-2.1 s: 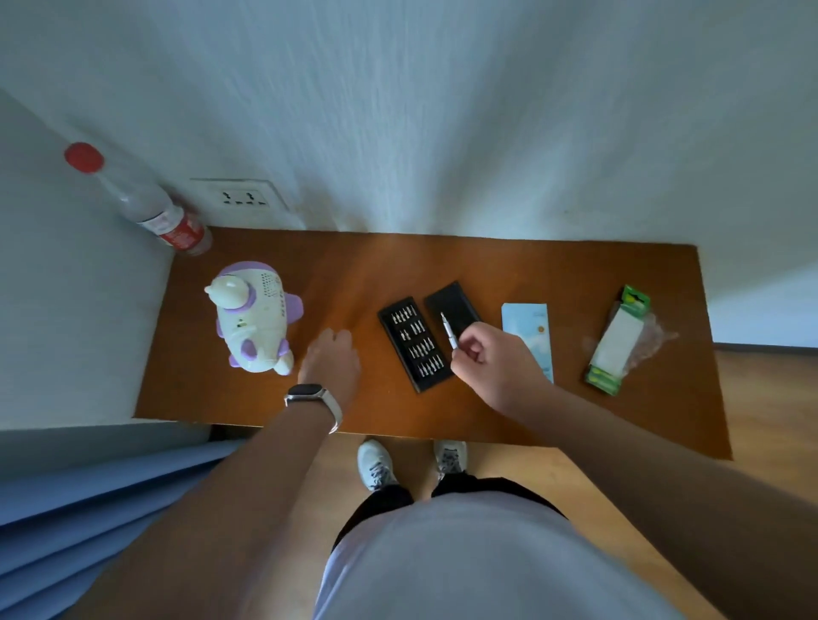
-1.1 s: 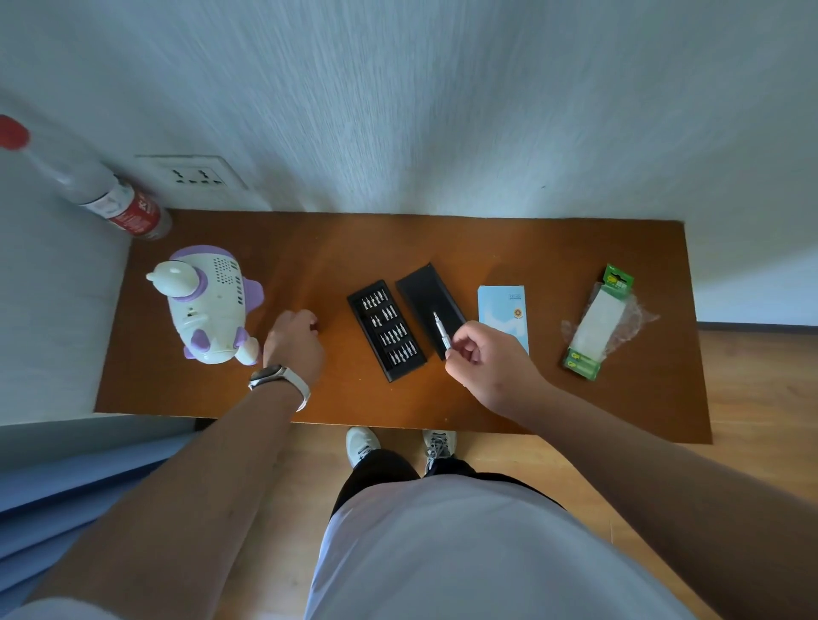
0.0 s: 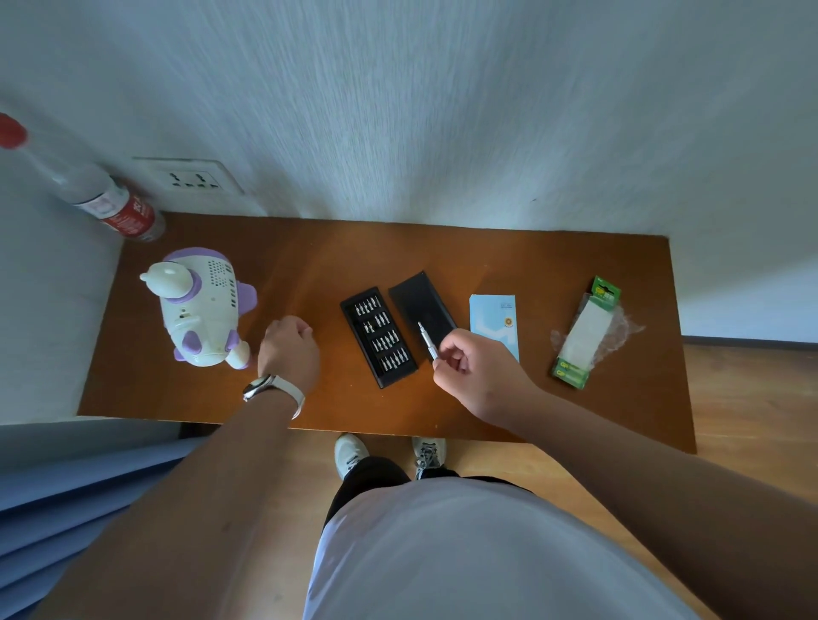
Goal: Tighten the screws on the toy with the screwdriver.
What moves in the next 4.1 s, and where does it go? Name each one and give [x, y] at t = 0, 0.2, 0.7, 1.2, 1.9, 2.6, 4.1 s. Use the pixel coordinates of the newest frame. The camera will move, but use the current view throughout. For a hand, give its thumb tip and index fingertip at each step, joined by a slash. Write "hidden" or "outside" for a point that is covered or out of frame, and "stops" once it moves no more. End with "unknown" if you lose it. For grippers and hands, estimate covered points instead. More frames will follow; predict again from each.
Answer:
white and purple toy airplane: [201, 308] [201, 308] [201, 308] [201, 308] [201, 308] [201, 308] [217, 308]
silver screwdriver: [431, 346] [429, 343] [416, 325] [356, 309] [306, 304] [281, 300] [178, 332]
small metal screwdriver bit: [421, 326] [420, 324] [402, 292] [326, 277] [256, 290] [230, 285] [145, 317]
left hand: [303, 328]/[306, 330] [324, 315]/[330, 319] [345, 279]/[354, 275] [315, 270]/[315, 259] [245, 280]/[240, 261] [222, 279]/[212, 260] [160, 303]/[152, 293]
right hand: [431, 364]/[436, 363] [429, 363]/[436, 362] [413, 337]/[416, 335] [356, 321]/[351, 323] [306, 309]/[294, 319] [285, 300]/[271, 315] [181, 332]/[165, 343]

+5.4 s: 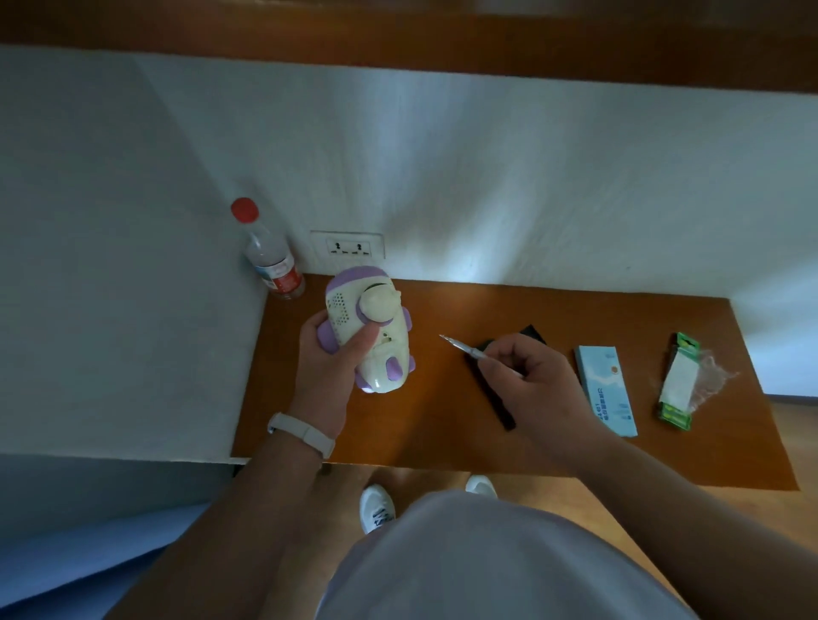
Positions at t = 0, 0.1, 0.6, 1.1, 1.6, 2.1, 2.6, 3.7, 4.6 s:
white and purple toy airplane: [369, 329] [372, 322] [400, 298] [421, 303] [429, 297] [441, 297] [455, 289] [529, 295] [624, 326]
silver screwdriver: [483, 357] [488, 353] [590, 346] [604, 350] [592, 345] [580, 340] [595, 322] [664, 317] [762, 336]
small metal screwdriver bit: [449, 340] [450, 337] [507, 325] [522, 333] [509, 327] [509, 328] [526, 318] [601, 316] [705, 344]
left hand: [376, 328]/[342, 302] [378, 320]/[339, 294] [425, 297]/[335, 259] [459, 310]/[344, 259] [468, 305]/[349, 253] [483, 310]/[361, 246] [507, 301]/[377, 236] [575, 299]/[447, 241] [680, 324]/[537, 277]
right hand: [479, 358]/[478, 369] [486, 356]/[487, 366] [587, 356]/[557, 357] [584, 364]/[575, 366] [575, 357]/[563, 357] [566, 355]/[555, 353] [581, 326]/[578, 324] [650, 333]/[672, 322] [764, 349]/[751, 346]

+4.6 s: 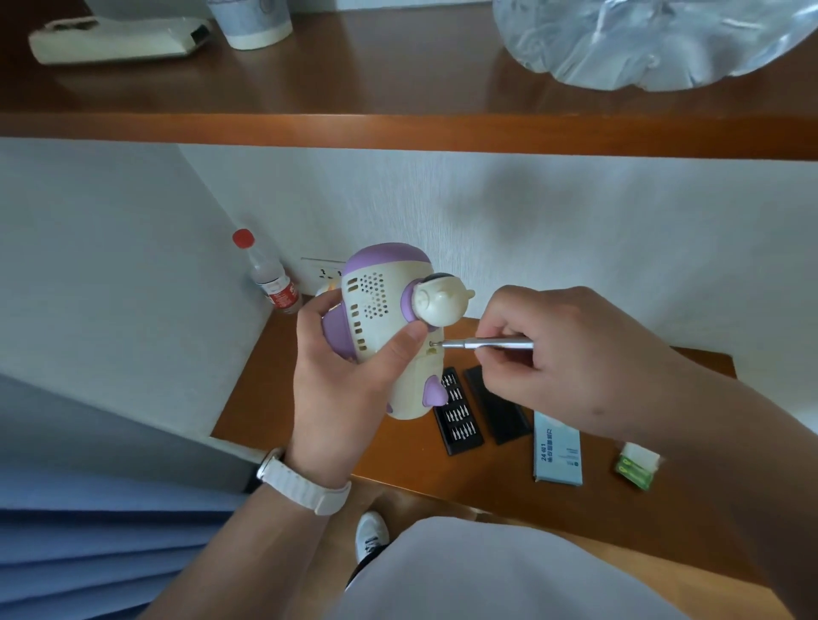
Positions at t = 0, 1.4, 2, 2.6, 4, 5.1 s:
white and purple toy airplane: [391, 326] [448, 317] [451, 315] [457, 311] [360, 316] [302, 346]
silver screwdriver: [489, 343] [543, 338] [543, 336] [546, 330] [439, 338] [366, 363]
small metal screwdriver bit: [438, 344] [493, 337] [494, 335] [496, 330] [400, 335] [335, 363]
left hand: [419, 325]/[348, 286] [471, 322]/[394, 277] [473, 319]/[398, 274] [478, 314]/[406, 273] [385, 322]/[338, 280] [328, 349]/[300, 311]
right hand: [482, 352]/[488, 352] [533, 340]/[537, 348] [531, 340]/[538, 347] [534, 338]/[541, 331] [423, 340]/[428, 339] [353, 366]/[358, 362]

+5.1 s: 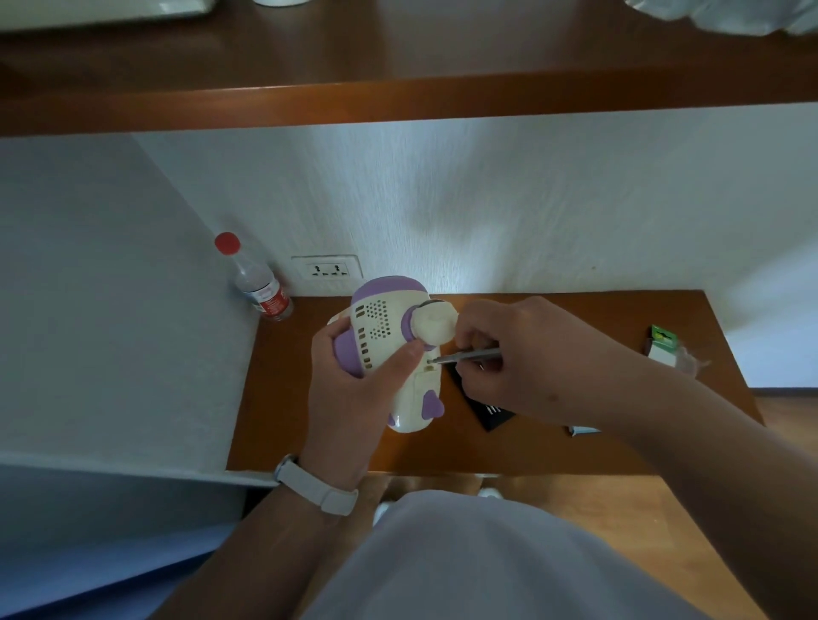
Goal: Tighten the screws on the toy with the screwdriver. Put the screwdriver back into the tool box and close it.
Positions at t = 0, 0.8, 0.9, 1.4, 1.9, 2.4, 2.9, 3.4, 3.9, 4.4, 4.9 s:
white and purple toy airplane: [395, 350] [380, 352] [378, 357] [358, 366] [353, 380] [347, 380] stops
silver screwdriver: [470, 355] [448, 346] [432, 346] [394, 366] [386, 374] [385, 372] [394, 362] [433, 349] [494, 334] [555, 355] [580, 373]
small metal screwdriver bit: [435, 362] [411, 347] [406, 343] [375, 357] [367, 364] [365, 361] [375, 343] [407, 312] [479, 294] [566, 309] [586, 331]
left hand: [423, 349]/[361, 313] [380, 344]/[351, 323] [373, 345]/[351, 329] [347, 354]/[342, 347] [341, 374]/[339, 363] [333, 371]/[325, 363] [310, 352]/[301, 342] [416, 341]/[430, 337] [490, 319]/[497, 324] [561, 330]/[569, 334] [583, 357]/[590, 360]
right hand: [455, 361]/[462, 356] [437, 341]/[452, 354] [436, 340]/[448, 355] [402, 369]/[397, 387] [395, 376]/[391, 393] [394, 373]/[389, 391] [401, 362]/[394, 384] [430, 339]/[421, 360] [497, 332]/[493, 349] [567, 306]/[555, 316] [584, 329]/[584, 338]

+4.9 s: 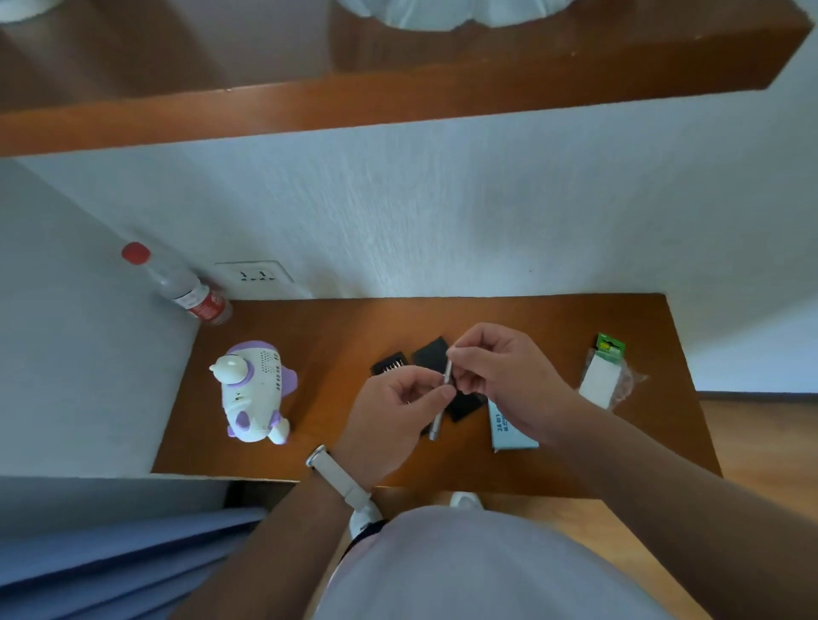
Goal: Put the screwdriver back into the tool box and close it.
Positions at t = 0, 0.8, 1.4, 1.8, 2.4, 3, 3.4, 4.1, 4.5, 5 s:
silver screwdriver: [441, 400] [389, 411] [395, 406] [392, 405] [394, 404] [395, 405] [393, 404] [345, 383] [329, 382] [321, 379]
black screwdriver bit tray: [392, 367] [392, 367] [392, 367] [392, 367] [392, 367] [392, 367] [379, 389] [320, 368] [290, 365] [269, 365]
small metal screwdriver bit: [451, 354] [414, 372] [401, 385] [398, 388] [402, 388] hidden hidden hidden hidden hidden
left hand: [449, 382]/[455, 386] [384, 398]/[382, 399] [393, 392]/[389, 398] [389, 391]/[382, 392] [388, 394]/[380, 385] [389, 391]/[380, 384] [393, 393]/[387, 386] [347, 372]/[338, 364] [332, 373]/[327, 361] [324, 370]/[322, 359]
right hand: [451, 351]/[447, 362] [417, 372]/[416, 373] [398, 382]/[398, 386] [398, 384]/[396, 390] [402, 383]/[407, 357] [402, 385]/[410, 375] [399, 382]/[410, 369] [432, 365]/[438, 351] [432, 390]/[454, 353] [441, 395]/[443, 380]

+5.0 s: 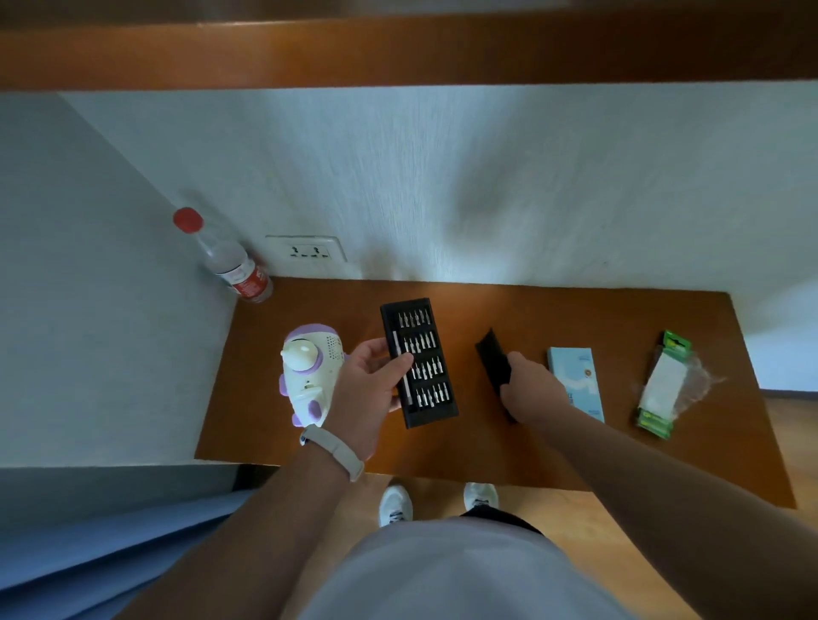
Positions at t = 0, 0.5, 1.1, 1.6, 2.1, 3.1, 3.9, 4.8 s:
silver screwdriver: [403, 368] [418, 344] [402, 337] [381, 336] [348, 338] [267, 335] [274, 350] [295, 356]
black screwdriver bit tray: [419, 362] [436, 340] [422, 334] [388, 328] [345, 314] [251, 313] [257, 330] [282, 335]
black tool box cover: [496, 371] [507, 355] [487, 371] [382, 378] [316, 364] [223, 423] [259, 449] [295, 452]
left hand: [408, 359]/[402, 346] [423, 337]/[420, 324] [407, 328]/[408, 315] [384, 322]/[383, 312] [343, 320]/[343, 310] [251, 324]/[260, 312] [254, 336]/[251, 325] [280, 342]/[275, 332]
right hand: [507, 386]/[509, 371] [507, 378]/[493, 328] [503, 341]/[470, 357] [423, 352]/[414, 333] [361, 387]/[382, 319] [341, 431]/[341, 349] [363, 451]/[359, 372] [384, 457]/[382, 371]

